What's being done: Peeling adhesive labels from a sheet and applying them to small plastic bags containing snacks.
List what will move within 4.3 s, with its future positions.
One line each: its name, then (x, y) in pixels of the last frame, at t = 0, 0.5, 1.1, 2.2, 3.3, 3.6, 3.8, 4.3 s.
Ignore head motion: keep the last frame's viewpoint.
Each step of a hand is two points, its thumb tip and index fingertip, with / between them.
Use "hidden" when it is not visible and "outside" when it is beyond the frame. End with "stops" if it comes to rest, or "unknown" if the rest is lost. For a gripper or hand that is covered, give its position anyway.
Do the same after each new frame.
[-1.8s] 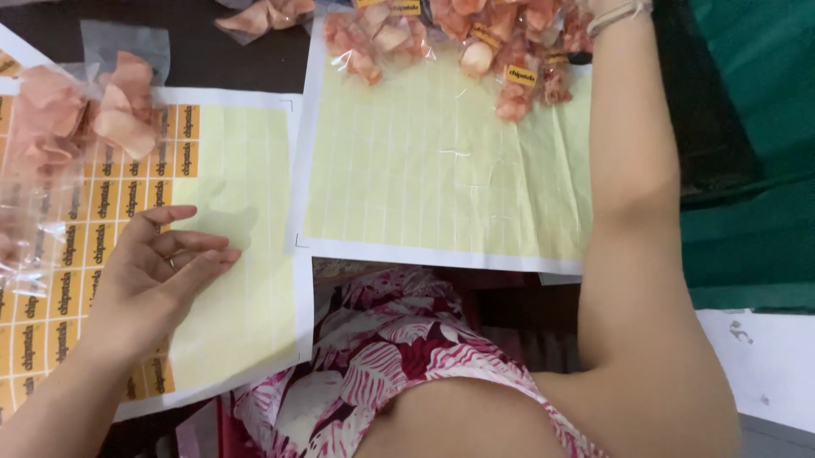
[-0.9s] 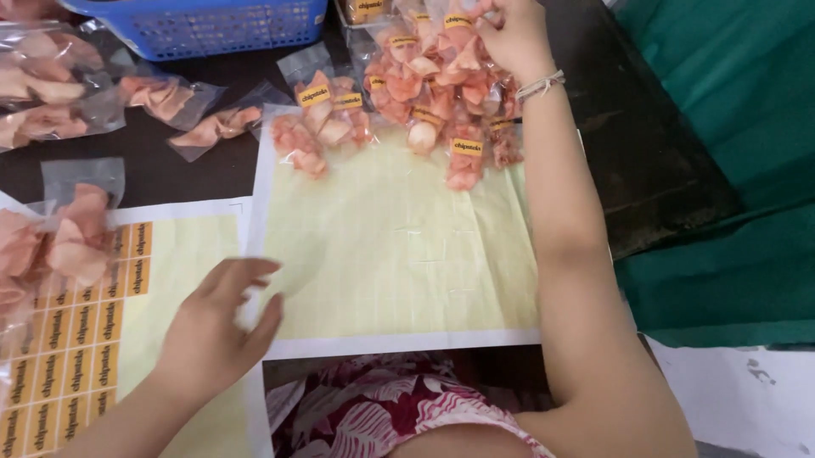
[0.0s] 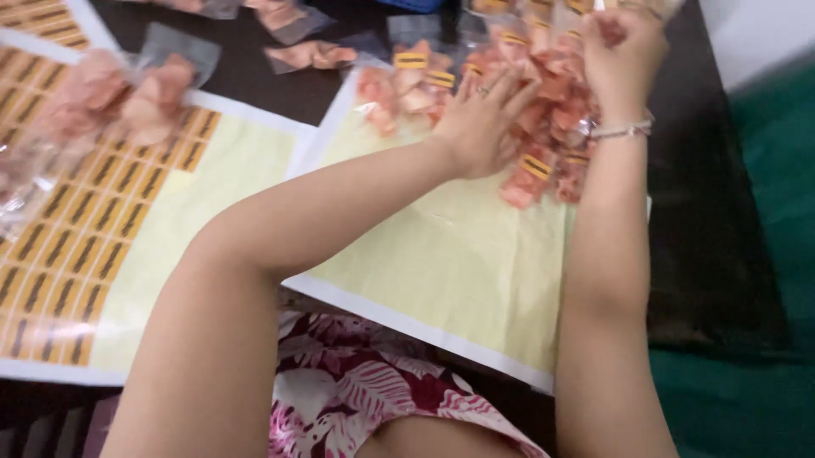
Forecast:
sheet of orange labels: (115, 216) (115, 216) (115, 216) (115, 216) (115, 216) (115, 216) (115, 216) (96, 239)
narrow clear bag of pink chips: (377, 99) (377, 99) (377, 99) (384, 90) (275, 102) (308, 116) stops
left hand: (518, 141)/(539, 82) (387, 259)/(387, 186) (371, 270)/(375, 196) (195, 278)/(200, 228) (190, 293)/(182, 230) (190, 273)/(181, 239) (189, 260)/(178, 220) (132, 357)/(183, 301)
right hand: (589, 17)/(589, 23) (424, 206)/(443, 162) (435, 221)/(444, 148) (395, 82)/(405, 76) (235, 176)/(218, 144) (190, 209)/(179, 165) (178, 213)/(169, 166) (182, 204)/(160, 160)

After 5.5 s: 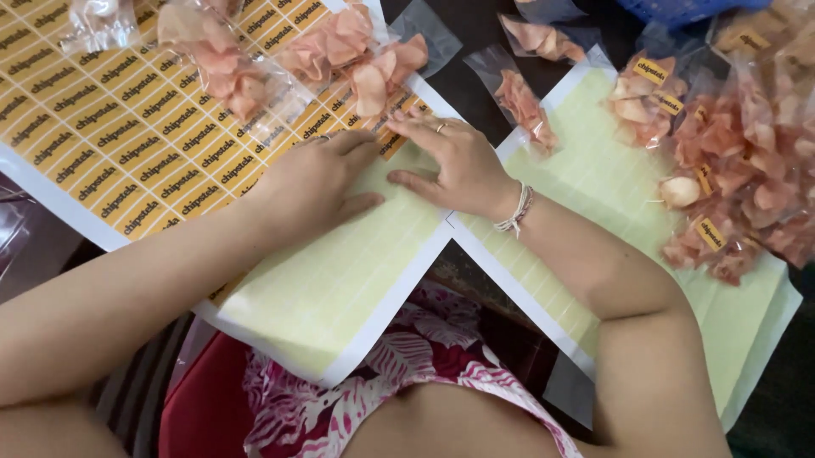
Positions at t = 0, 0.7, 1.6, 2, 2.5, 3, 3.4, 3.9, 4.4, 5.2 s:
sheet of orange labels: (229, 159) (239, 171) (239, 162) (248, 160) (250, 161) (253, 162) (250, 158) (241, 154) stops
orange chipstela label: (391, 144) (391, 144) (391, 144) (391, 144) (387, 146) (397, 136) (409, 119) (393, 148) (395, 161) (438, 92)
left hand: (375, 204)/(375, 152) (390, 193)/(382, 125) (388, 174)/(387, 149) (386, 170)/(383, 152) (384, 171)/(381, 137) (381, 175)/(378, 124) (377, 168)/(375, 138) (379, 154)/(380, 152) (379, 162)/(382, 159) (382, 182)/(390, 162)
right hand: (385, 180)/(385, 127) (386, 192)/(386, 126) (384, 173)/(389, 141) (379, 163)/(390, 145) (382, 155)/(391, 143) (400, 133)/(400, 140) (413, 124)/(415, 128) (392, 166)/(395, 164) (403, 149)/(409, 145) (458, 91)/(455, 94)

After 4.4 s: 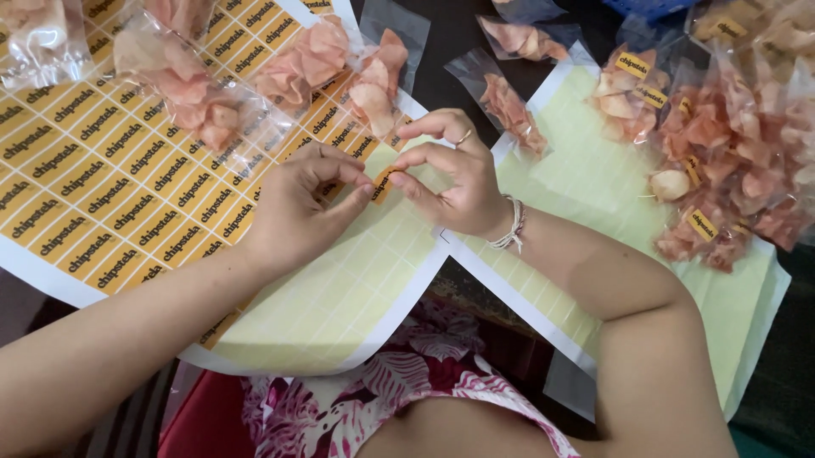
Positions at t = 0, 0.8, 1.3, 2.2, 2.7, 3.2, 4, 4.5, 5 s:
orange chipstela label: (383, 183) (421, 106) (443, 92) (454, 83) (417, 104) (413, 112) (333, 166) (329, 174) (326, 175)
small clear bag of pink and cream chips: (379, 79) (379, 79) (379, 79) (389, 91) (325, 150) (309, 161) (317, 158) stops
clear bag of pink chips: (303, 66) (303, 66) (309, 59) (213, 29) stops
left hand: (367, 187)/(369, 183) (372, 207)/(378, 186) (343, 145)/(340, 93) (406, 129)/(363, 50) (358, 187)/(312, 168) (325, 184)/(301, 188) (336, 215)/(310, 179) (334, 207)/(313, 171) (330, 187)/(320, 149)
right hand: (391, 175)/(397, 168) (443, 105)/(440, 108) (468, 96)/(461, 97) (480, 93)/(470, 95) (436, 113)/(434, 113) (427, 113)/(427, 118) (341, 158)/(348, 171) (338, 162)/(346, 174) (335, 167)/(340, 177)

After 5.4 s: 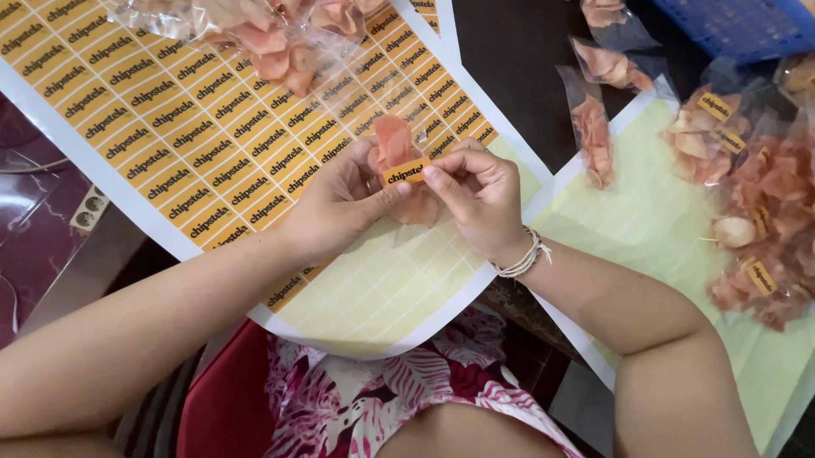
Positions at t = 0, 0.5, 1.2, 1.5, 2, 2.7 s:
left hand: (416, 183)/(411, 158) (409, 172)/(410, 149) (419, 165)/(413, 165) (411, 169)/(410, 161) (407, 168)/(414, 148) (417, 184)/(414, 155)
right hand: (426, 168)/(424, 177) (424, 169)/(424, 176) (421, 174)/(423, 181) (422, 173)/(421, 179) (421, 173)/(423, 177) (415, 182)/(422, 184)

